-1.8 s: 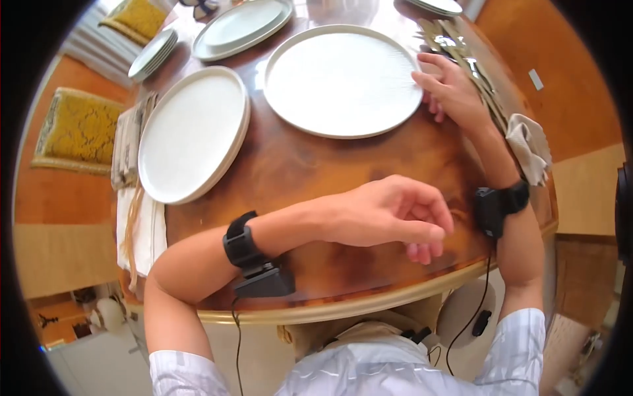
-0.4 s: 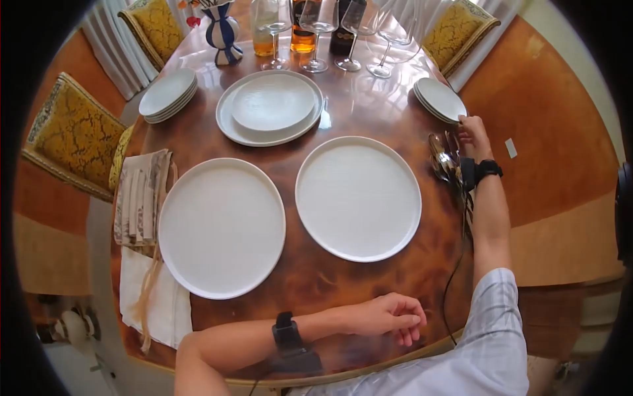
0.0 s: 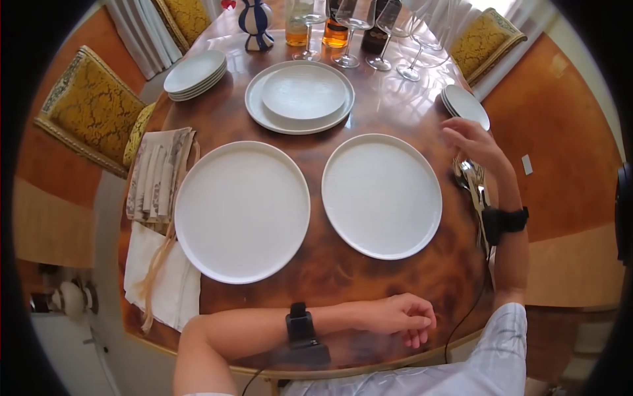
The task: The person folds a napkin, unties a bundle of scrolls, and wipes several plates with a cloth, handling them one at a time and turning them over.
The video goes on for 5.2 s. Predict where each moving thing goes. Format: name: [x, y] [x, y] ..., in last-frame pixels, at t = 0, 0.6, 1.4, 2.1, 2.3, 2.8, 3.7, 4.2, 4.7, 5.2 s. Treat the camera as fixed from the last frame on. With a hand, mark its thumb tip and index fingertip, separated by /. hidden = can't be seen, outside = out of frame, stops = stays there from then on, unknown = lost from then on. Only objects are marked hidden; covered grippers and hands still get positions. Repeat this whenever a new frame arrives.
large white rimmed plate: [382, 196] [382, 196] [382, 196] [388, 182] [392, 147] [390, 109] stops
left hand: [430, 322]/[431, 331] [432, 322]/[430, 331] [428, 331]/[431, 338] [343, 162]/[338, 158] [334, 127]/[335, 127] [366, 122]/[357, 114] [355, 115]/[346, 103] [369, 124]/[358, 108] [358, 116]/[351, 104] [396, 112]/[391, 109]
right hand: [444, 130]/[440, 130] [339, 102]/[338, 99] [446, 170]/[442, 155] [444, 198]/[444, 180] [447, 197]/[442, 180] [440, 201]/[431, 196] [434, 216]/[429, 210] [434, 218]/[428, 212] [433, 214]/[429, 209] [434, 217]/[434, 206]

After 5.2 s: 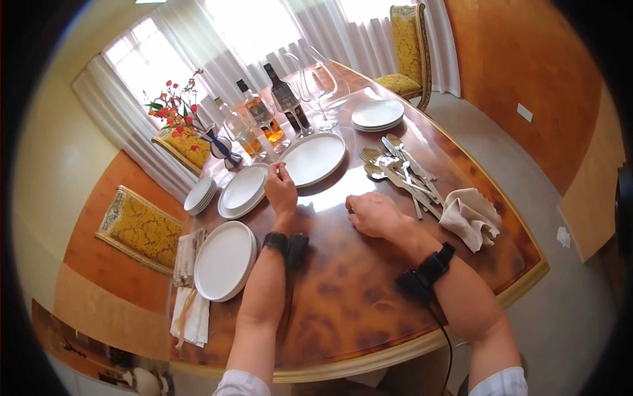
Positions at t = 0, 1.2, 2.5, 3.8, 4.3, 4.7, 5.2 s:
small white textured plate: [378, 112] [378, 112] [378, 112] [340, 158] [320, 243] stops
left hand: [281, 165]/[283, 164] [297, 272]/[301, 275] [300, 267]/[300, 271] [269, 236]/[289, 235] [287, 254]/[294, 239] stops
right hand: [350, 216]/[352, 208] [352, 212]/[351, 208] [366, 101]/[373, 100] [364, 147]/[366, 150] [342, 221]/[350, 217] [339, 222]/[347, 213] [339, 224]/[346, 211]

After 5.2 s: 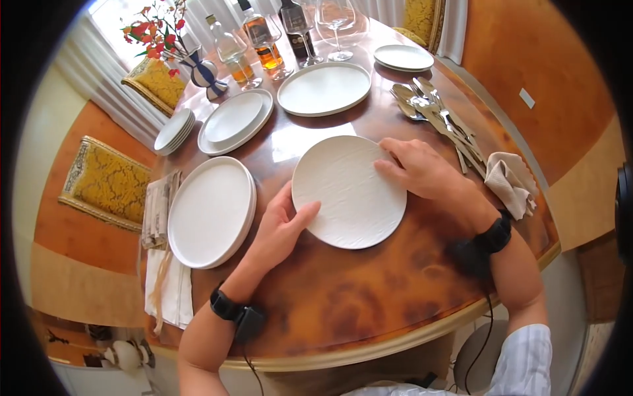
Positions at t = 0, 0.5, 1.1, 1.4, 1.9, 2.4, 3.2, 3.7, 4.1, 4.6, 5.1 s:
small white textured plate: [349, 192] [348, 192] [345, 202] [349, 164] [315, 230] [308, 264] [323, 252] [368, 200] [359, 221] [359, 221] [347, 237]
left hand: [318, 203]/[318, 175] [315, 202]/[316, 177] [316, 204]/[313, 178] [300, 187]/[306, 172] [286, 189]/[290, 187] [303, 224]/[306, 215] [304, 203]/[320, 189] [308, 198]/[325, 188] [308, 200]/[325, 191] [309, 199]/[326, 192] [309, 199]/[323, 196]
right hand: [379, 165]/[383, 151] [376, 168]/[383, 152] [374, 172]/[381, 157] [385, 141]/[388, 132] [347, 257]/[316, 196] [366, 218]/[355, 181] [344, 189]/[330, 187] [380, 135]/[369, 135] [365, 168]/[365, 169] [366, 168]/[366, 168] [354, 187]/[346, 185]

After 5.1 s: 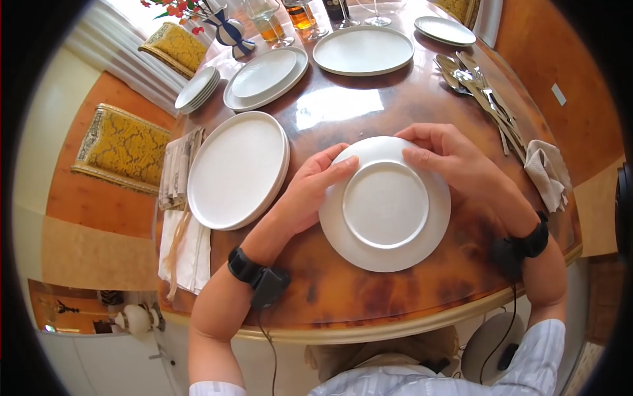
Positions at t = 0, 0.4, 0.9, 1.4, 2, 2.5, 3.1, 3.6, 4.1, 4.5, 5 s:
left hand: [354, 157]/[368, 157] [355, 156]/[368, 157] [360, 159]/[371, 160] [362, 160]/[372, 160] [363, 161]/[371, 160] [363, 162]/[371, 161] [365, 163]/[372, 161] [364, 165]/[372, 160] stops

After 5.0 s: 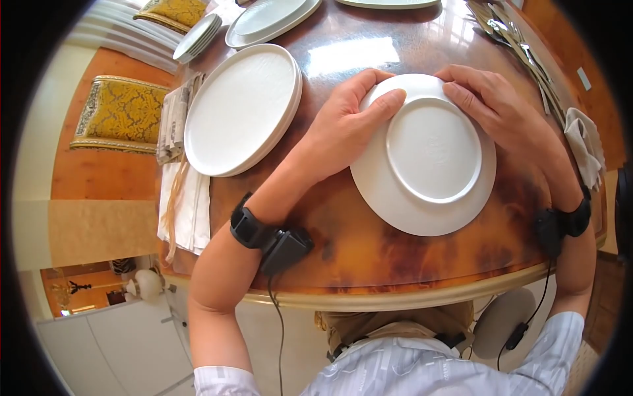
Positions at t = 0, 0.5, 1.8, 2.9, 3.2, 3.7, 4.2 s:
small white textured plate: [423, 154] [424, 155] [418, 141] [422, 146] stops
left hand: [405, 94]/[405, 91] [403, 92]/[409, 90] [386, 82]/[392, 73] [396, 85]/[397, 83] stops

